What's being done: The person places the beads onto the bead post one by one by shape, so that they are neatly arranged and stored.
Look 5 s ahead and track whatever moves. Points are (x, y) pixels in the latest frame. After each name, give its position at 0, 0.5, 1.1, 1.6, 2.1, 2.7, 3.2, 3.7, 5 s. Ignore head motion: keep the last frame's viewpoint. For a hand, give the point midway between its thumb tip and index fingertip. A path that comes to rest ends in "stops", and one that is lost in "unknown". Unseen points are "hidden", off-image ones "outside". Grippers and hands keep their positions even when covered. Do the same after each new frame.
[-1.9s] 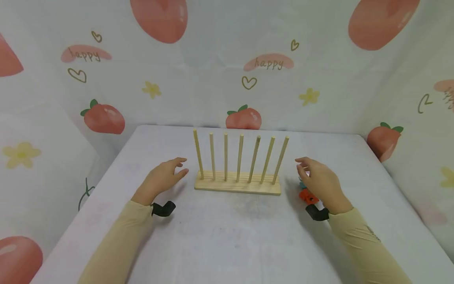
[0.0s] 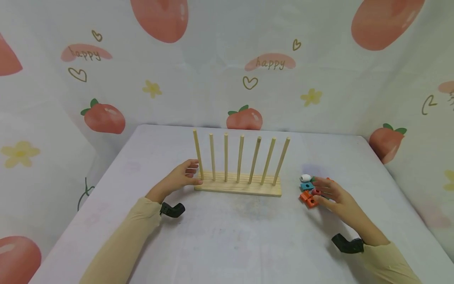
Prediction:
pink round bead: (341, 211) (341, 211) (341, 211) (341, 211) (341, 211) (341, 211) (341, 211) (342, 210) (339, 182)
left hand: (198, 172) (197, 172) (198, 172) (198, 173) (198, 176) (199, 182) stops
right hand: (314, 189) (323, 187) (337, 190) (345, 199) (343, 206) (341, 210) (340, 212) (339, 212) (335, 183)

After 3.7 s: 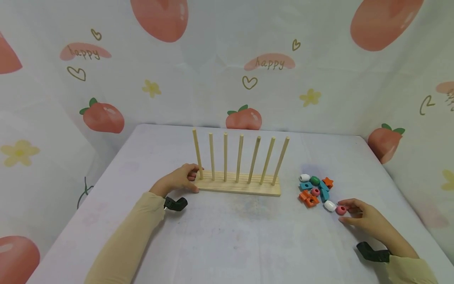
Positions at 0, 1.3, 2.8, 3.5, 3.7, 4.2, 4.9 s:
pink round bead: (341, 210) (338, 181) (238, 122) (226, 129) (225, 130) (224, 132) (226, 179)
right hand: (338, 212) (334, 183) (234, 124) (222, 132) stops

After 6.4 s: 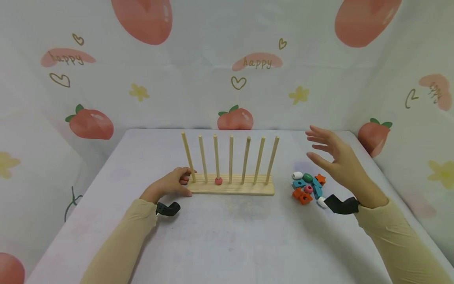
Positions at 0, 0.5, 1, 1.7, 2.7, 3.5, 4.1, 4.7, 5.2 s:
pink round bead: (308, 189) (308, 189) (308, 189) (308, 188) (308, 186) (306, 172) (297, 168) (279, 160) (259, 147)
right hand: (308, 143) (323, 164) (317, 180) (309, 190) (309, 189) (305, 175) (293, 170) (276, 164) (256, 151)

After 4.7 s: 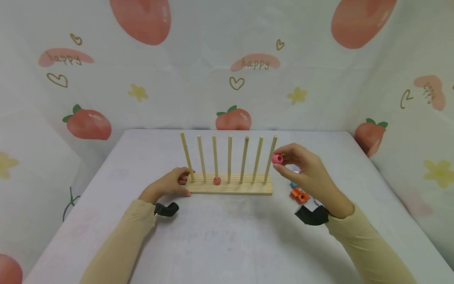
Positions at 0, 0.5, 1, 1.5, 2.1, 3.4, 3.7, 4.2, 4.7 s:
pink round bead: (277, 159) (258, 146) (233, 130) (216, 125) (213, 130) (217, 177) stops
right hand: (274, 163) (254, 151) (231, 132) (212, 126) (209, 132) (212, 130) (221, 126) (247, 126) (281, 135)

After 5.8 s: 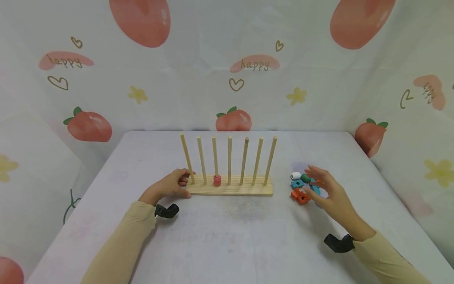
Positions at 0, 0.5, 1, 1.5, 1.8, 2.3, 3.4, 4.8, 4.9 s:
right hand: (306, 180) (316, 192) (321, 195) (318, 192) (316, 193) (312, 191) (310, 194) stops

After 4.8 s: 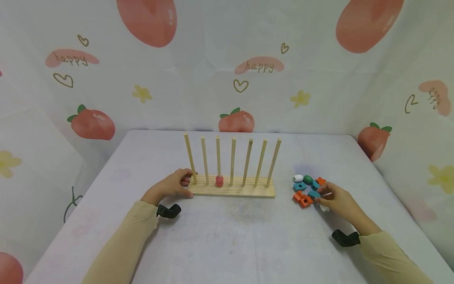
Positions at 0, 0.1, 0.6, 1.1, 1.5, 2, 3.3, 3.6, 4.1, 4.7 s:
blue block bead: (314, 195) (314, 195) (316, 192) (315, 186) (311, 181) (297, 178) (267, 146) (256, 141) (238, 131) (234, 134)
right hand: (315, 199) (315, 199) (315, 192) (315, 189) (310, 182) (295, 180) (266, 148) (254, 143) (236, 132) (231, 134)

